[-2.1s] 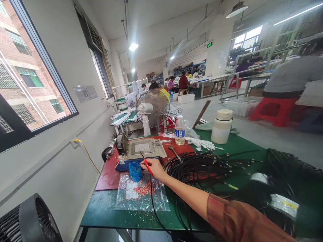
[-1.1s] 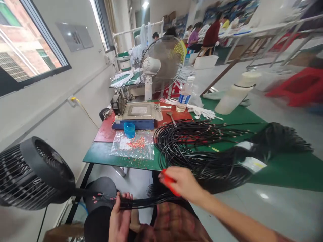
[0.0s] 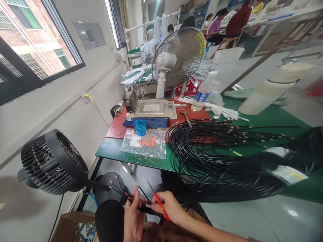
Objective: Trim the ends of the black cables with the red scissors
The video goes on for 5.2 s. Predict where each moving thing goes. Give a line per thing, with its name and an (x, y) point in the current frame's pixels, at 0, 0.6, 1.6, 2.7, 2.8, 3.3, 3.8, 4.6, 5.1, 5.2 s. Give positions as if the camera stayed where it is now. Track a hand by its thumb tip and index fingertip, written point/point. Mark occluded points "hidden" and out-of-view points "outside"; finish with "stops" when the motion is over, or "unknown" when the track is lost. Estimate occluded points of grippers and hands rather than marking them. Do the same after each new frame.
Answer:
red scissors: (158, 201) (158, 202) (159, 203) (154, 192) (154, 192) (153, 192) (154, 195) stops
left hand: (137, 192)/(137, 187) (136, 192)/(139, 197) (144, 194)/(145, 199) (144, 198)/(147, 201) (144, 198)/(146, 201) (145, 198)/(146, 201) (144, 196)/(146, 199) (144, 198)/(146, 198) stops
right hand: (153, 206)/(155, 209) (151, 211)/(157, 205) (155, 204)/(167, 210) (144, 188)/(152, 201) (145, 189)/(150, 202) (144, 191)/(151, 203) (146, 191)/(151, 207) stops

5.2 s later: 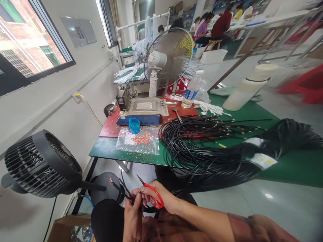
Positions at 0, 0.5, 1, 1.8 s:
right hand: (141, 188)/(148, 202) (142, 187)/(147, 203) (141, 186)/(147, 199) (143, 185)/(145, 188)

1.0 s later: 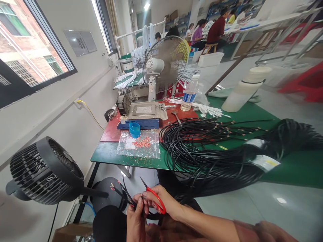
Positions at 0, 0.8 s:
right hand: (143, 191)/(149, 205) (145, 191)/(147, 193)

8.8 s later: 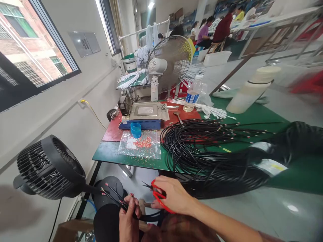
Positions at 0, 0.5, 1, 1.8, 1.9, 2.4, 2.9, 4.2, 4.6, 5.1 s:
red scissors: (156, 193) (153, 203) (154, 201) (149, 197) stops
left hand: (133, 198)/(133, 197) (138, 198)/(139, 203) (139, 198)/(140, 199) (141, 200)/(143, 204) (141, 200)/(143, 206) (141, 200)/(144, 204) (139, 199)/(141, 206) (141, 202)/(143, 208) (140, 201)/(144, 205) (141, 201)/(144, 205)
right hand: (152, 200)/(159, 196) (147, 210)/(156, 210) (150, 203)/(160, 208) (140, 201)/(147, 207) (140, 201)/(146, 207) (140, 192)/(146, 205) (141, 198)/(145, 210) (139, 197)/(147, 209) (139, 194)/(147, 206) (141, 196)/(146, 209)

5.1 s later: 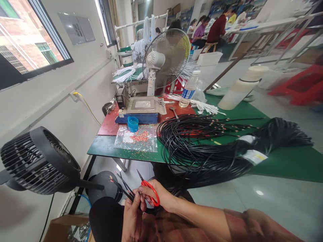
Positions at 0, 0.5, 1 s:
right hand: (140, 187)/(144, 200) (140, 189)/(144, 198) (142, 181)/(140, 189)

